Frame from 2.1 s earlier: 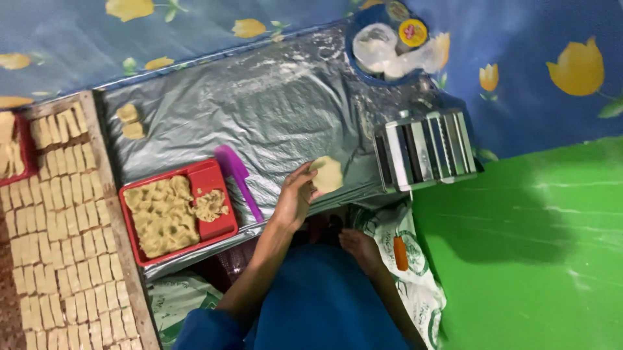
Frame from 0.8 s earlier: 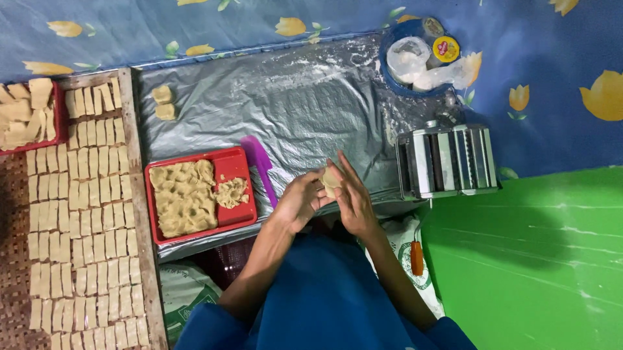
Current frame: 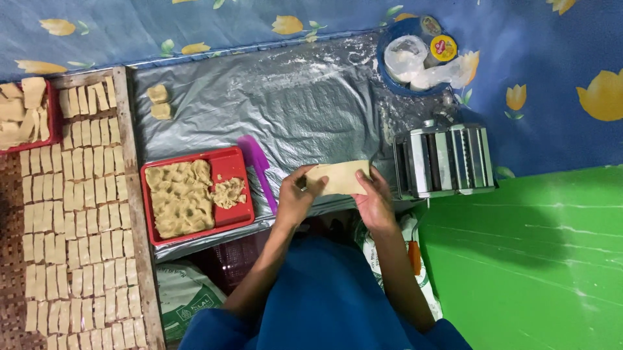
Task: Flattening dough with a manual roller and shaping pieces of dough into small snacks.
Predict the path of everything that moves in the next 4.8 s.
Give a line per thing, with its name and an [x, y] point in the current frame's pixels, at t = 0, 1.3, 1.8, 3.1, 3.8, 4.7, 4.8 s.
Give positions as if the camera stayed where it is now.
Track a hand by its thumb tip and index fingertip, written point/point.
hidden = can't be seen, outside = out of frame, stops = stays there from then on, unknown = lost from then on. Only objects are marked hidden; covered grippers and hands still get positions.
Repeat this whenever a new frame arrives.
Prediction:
left hand: [326, 180]/[324, 171] [337, 179]/[334, 166] [343, 195]/[338, 161] [333, 176]/[331, 165] [339, 177]/[338, 160] [346, 181]/[346, 170] [345, 179]/[347, 171]
right hand: [361, 173]/[355, 165] [348, 179]/[349, 164] [351, 179]/[353, 158] [342, 187]/[345, 174] [360, 179]/[362, 165] [358, 175]/[353, 168] [358, 173]/[354, 167]

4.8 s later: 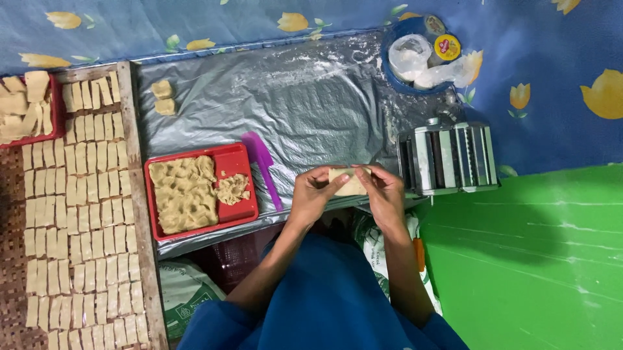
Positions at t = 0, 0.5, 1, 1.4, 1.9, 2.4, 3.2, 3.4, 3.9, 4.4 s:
left hand: [347, 179]/[349, 170] [342, 175]/[341, 169] [345, 176]/[343, 171] [343, 180]/[341, 177] [339, 172]/[340, 170] [341, 173]/[341, 172] [342, 173]/[342, 170] [329, 163]/[336, 174] [334, 166]/[342, 164] [341, 171]/[342, 166]
right hand: [359, 173]/[355, 167] [347, 177]/[346, 170] [357, 175]/[353, 168] stops

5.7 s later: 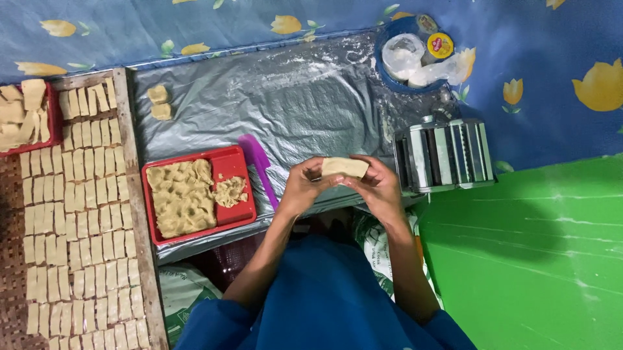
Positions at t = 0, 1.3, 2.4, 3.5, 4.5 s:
left hand: [339, 179]/[339, 165] [335, 163]/[333, 164] [335, 169]/[333, 161] [330, 166]/[338, 157] [342, 179]/[338, 170]
right hand: [346, 180]/[351, 156] [360, 164]/[357, 164] [356, 175]/[359, 152] [348, 182]/[351, 166] [357, 166]/[352, 162]

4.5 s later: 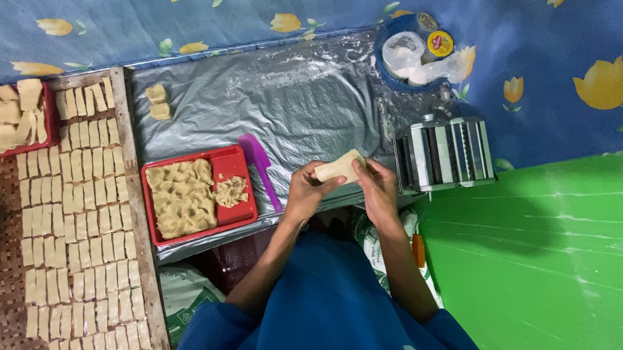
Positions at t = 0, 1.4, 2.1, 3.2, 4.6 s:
flattened dough sheet: [340, 168] [335, 169] [331, 168] [335, 176] [343, 183]
left hand: [341, 179]/[338, 169] [332, 169]/[331, 161] [327, 168]/[326, 160] [340, 185]/[337, 165] [340, 177]/[340, 177]
right hand: [356, 166]/[351, 161] [354, 165]/[351, 150] [351, 181]/[352, 158] [352, 187]/[350, 166] [358, 179]/[356, 173]

